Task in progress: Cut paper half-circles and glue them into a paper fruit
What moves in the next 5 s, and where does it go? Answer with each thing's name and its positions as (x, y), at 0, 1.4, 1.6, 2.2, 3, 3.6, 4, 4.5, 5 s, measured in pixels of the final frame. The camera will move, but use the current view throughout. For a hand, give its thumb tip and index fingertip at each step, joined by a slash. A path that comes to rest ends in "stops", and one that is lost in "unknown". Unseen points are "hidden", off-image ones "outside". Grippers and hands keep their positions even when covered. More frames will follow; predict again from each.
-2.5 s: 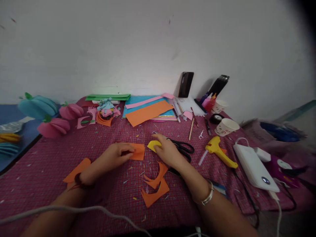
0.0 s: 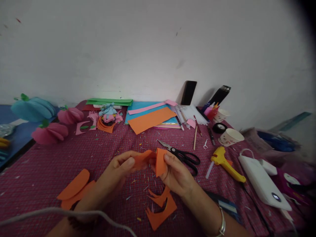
folded orange paper stack: (160, 162) (150, 170) (154, 165) (150, 171) (151, 166) (151, 160) (146, 163) (144, 161) (144, 159)
left hand: (138, 160)/(144, 156) (143, 167)/(145, 161) (135, 172)/(145, 155) (136, 163)/(144, 158) (137, 154)/(142, 154) (139, 162)/(137, 166) (139, 160)/(133, 165) stops
right hand: (164, 156)/(160, 154) (153, 163)/(153, 166) (156, 160)/(156, 164) (154, 164)/(153, 166) (158, 157)/(157, 163) (162, 154)/(159, 156) (156, 161)/(150, 166) (160, 160)/(163, 159) (158, 157)/(154, 163)

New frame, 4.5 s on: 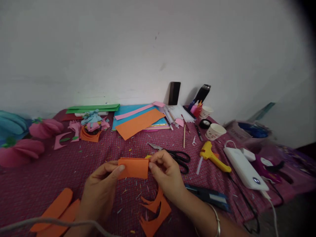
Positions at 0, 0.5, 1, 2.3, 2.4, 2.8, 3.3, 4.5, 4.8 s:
folded orange paper stack: (133, 168) (134, 165) (135, 166) (133, 172) (131, 175) (134, 174) (132, 176) (134, 171) (135, 170)
left hand: (126, 166)/(121, 172) (125, 167)/(120, 172) (127, 166)/(121, 171) (122, 162)/(127, 160) (125, 162)/(130, 163) (129, 168)/(131, 172) (129, 169)/(128, 177) (127, 165)/(135, 165) (126, 164)/(135, 164)
right hand: (149, 165)/(152, 164) (147, 162)/(143, 169) (148, 162)/(146, 171) (147, 167)/(145, 177) (145, 168)/(143, 178) (147, 167)/(142, 172) (146, 167)/(139, 165) (149, 167)/(143, 171) (149, 167)/(144, 170)

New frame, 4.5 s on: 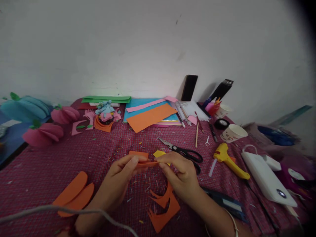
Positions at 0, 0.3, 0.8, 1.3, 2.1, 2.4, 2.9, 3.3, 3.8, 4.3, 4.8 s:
folded orange paper stack: (146, 165) (147, 164) (151, 165) (150, 170) (153, 167) (146, 170) (145, 169) (148, 168) stops
left hand: (139, 157)/(147, 159) (138, 157)/(147, 158) (141, 159)/(145, 162) (146, 162)/(146, 169) (144, 170)/(147, 175) (137, 168)/(138, 173) (140, 167)/(146, 159) (139, 166)/(149, 161) (142, 166)/(144, 172) (141, 168)/(146, 156) (138, 165)/(140, 166)
right hand: (162, 163)/(156, 165) (162, 163)/(156, 165) (162, 162)/(157, 166) (162, 165)/(157, 167) (165, 162)/(160, 164) (160, 165)/(157, 168) (159, 165)/(156, 170) (161, 164)/(160, 169) (162, 163)/(159, 168) (162, 164)/(160, 167) (161, 163)/(162, 167)

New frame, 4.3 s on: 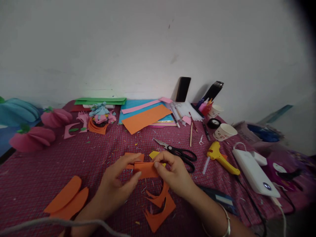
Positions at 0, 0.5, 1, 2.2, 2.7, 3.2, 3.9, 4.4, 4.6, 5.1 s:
folded orange paper stack: (146, 170) (145, 170) (147, 169) (146, 168) (147, 170) (146, 167) (144, 168) (143, 172) (133, 163) (132, 163)
left hand: (137, 170)/(142, 157) (133, 167)/(135, 167) (137, 168)/(139, 170) (137, 166)/(140, 169) (136, 166)/(136, 173) (135, 166)/(135, 175) (133, 167)/(133, 175) (145, 170)/(144, 171) (136, 162)/(135, 164) (133, 161)/(131, 163)
right hand: (157, 164)/(155, 168) (156, 163)/(157, 167) (158, 163)/(157, 167) (158, 163)/(156, 168) (158, 163)/(157, 168) (159, 163)/(157, 169) (157, 164)/(154, 168) (153, 164)/(151, 170) (187, 161)/(181, 165) (158, 164)/(159, 157)

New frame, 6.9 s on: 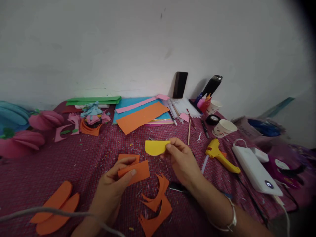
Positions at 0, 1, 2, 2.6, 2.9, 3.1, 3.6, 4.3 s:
folded orange paper stack: (135, 172) (132, 175) (134, 177) (133, 176) (135, 174) (142, 170) (142, 168) (144, 166)
yellow paper half-circle: (157, 147) (139, 180) (142, 181) (141, 183) (142, 179) (142, 173) (144, 171) (145, 172)
left hand: (138, 169)/(136, 172) (142, 182)/(138, 176) (142, 176)/(139, 180) (147, 175)/(139, 182) (142, 174)/(139, 178) (134, 170)/(128, 169) (131, 172)/(132, 172) (132, 172)/(133, 174)
right hand: (162, 150)/(163, 151) (147, 167)/(151, 168) (148, 167)/(152, 168) (149, 168)/(151, 165) (149, 167)/(153, 167) (151, 164)/(155, 166) (152, 162)/(156, 164) (153, 164)/(157, 166)

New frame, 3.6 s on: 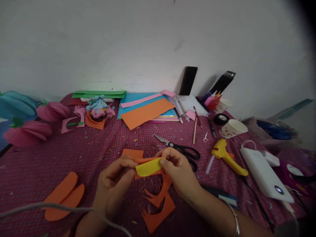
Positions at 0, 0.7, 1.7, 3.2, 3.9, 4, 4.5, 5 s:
folded orange paper stack: (147, 165) (149, 162) (147, 170) (161, 189) (141, 160) (141, 157) (130, 153) (86, 206)
yellow paper half-circle: (149, 168) (150, 169) (148, 170) (155, 189) (139, 161) (140, 159) (127, 158) (93, 214)
black-handled scissors: (179, 147) (179, 147) (179, 147) (179, 147) (179, 147) (179, 147) (179, 147) (182, 156)
left hand: (136, 168)/(137, 168) (136, 167)/(138, 170) (135, 165)/(135, 172) (157, 190)/(154, 197) (146, 164)/(145, 177) (149, 165)/(147, 178) (139, 164)/(133, 161) (123, 214)/(106, 206)
right hand: (158, 160)/(162, 162) (159, 161)/(162, 163) (159, 167)/(161, 169) (149, 180)/(155, 177) (146, 170)/(142, 182) (143, 172)/(144, 181) (172, 160)/(168, 157) (189, 163)/(179, 150)

